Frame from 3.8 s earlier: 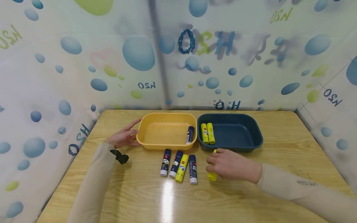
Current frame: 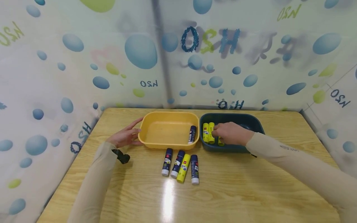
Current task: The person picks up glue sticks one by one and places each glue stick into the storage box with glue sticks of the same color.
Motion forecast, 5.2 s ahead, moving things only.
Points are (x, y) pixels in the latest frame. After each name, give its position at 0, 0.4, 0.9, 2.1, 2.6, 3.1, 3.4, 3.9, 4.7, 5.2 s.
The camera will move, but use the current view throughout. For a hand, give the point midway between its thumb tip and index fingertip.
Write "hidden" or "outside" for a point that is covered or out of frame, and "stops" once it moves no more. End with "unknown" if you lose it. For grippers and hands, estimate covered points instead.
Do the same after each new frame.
dark blue glue stick: (195, 169) (195, 169) (195, 169) (195, 169) (195, 169) (195, 169) (197, 169) (201, 172) (199, 167) (194, 160)
right hand: (214, 139) (212, 145) (209, 156) (196, 165) (193, 166) (192, 166) (192, 165) (193, 168) (192, 164) (186, 158)

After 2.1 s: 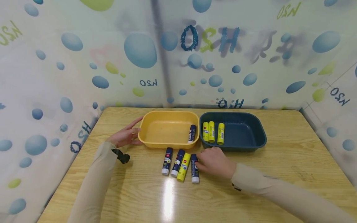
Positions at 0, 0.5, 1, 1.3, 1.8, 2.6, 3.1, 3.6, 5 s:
dark blue glue stick: (195, 168) (195, 168) (195, 169) (197, 168) (201, 171) (199, 166) (194, 159) (189, 151) (187, 125)
right hand: (196, 164) (193, 165) (192, 165) (192, 165) (193, 167) (192, 163) (186, 157) (183, 148) (182, 119)

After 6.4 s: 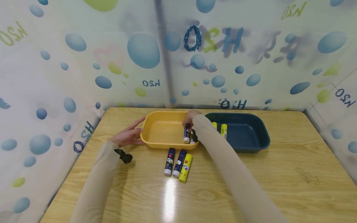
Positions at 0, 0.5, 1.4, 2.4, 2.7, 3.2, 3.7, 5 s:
right hand: (183, 127) (184, 129) (184, 128) (178, 147) (180, 159) (184, 166) (183, 168) (181, 163)

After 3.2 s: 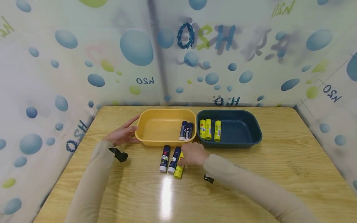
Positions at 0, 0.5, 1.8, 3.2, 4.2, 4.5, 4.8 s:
yellow glue stick: (180, 165) (179, 164) (183, 164) (197, 151) (213, 133) (215, 131) (218, 128)
right hand: (179, 163) (178, 165) (176, 160) (191, 147) (207, 129) (211, 126) (213, 123)

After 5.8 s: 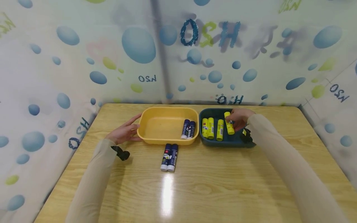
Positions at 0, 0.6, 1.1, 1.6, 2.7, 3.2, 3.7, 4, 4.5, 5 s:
yellow glue stick: (229, 123) (228, 127) (225, 129) stops
left hand: (138, 120) (137, 120) (137, 120) (138, 120) (138, 120) (138, 120) (138, 120) (138, 120) (136, 122) (127, 132)
right hand: (226, 119) (225, 122) (222, 125) (221, 125) (219, 127) (213, 129) (209, 133) (210, 136) (222, 139) (236, 139)

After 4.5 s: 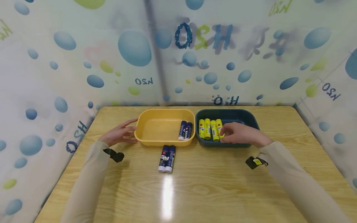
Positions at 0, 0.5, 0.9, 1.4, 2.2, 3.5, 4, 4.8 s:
dark blue glue stick: (170, 159) (170, 159) (170, 159) (170, 159) (170, 159) (174, 160) (182, 160) (182, 160)
left hand: (133, 124) (125, 134) (130, 141) (141, 150) (158, 156) (162, 160) (162, 159) (167, 156)
right hand: (218, 139) (231, 139) (243, 131) (256, 122) (252, 125) stops

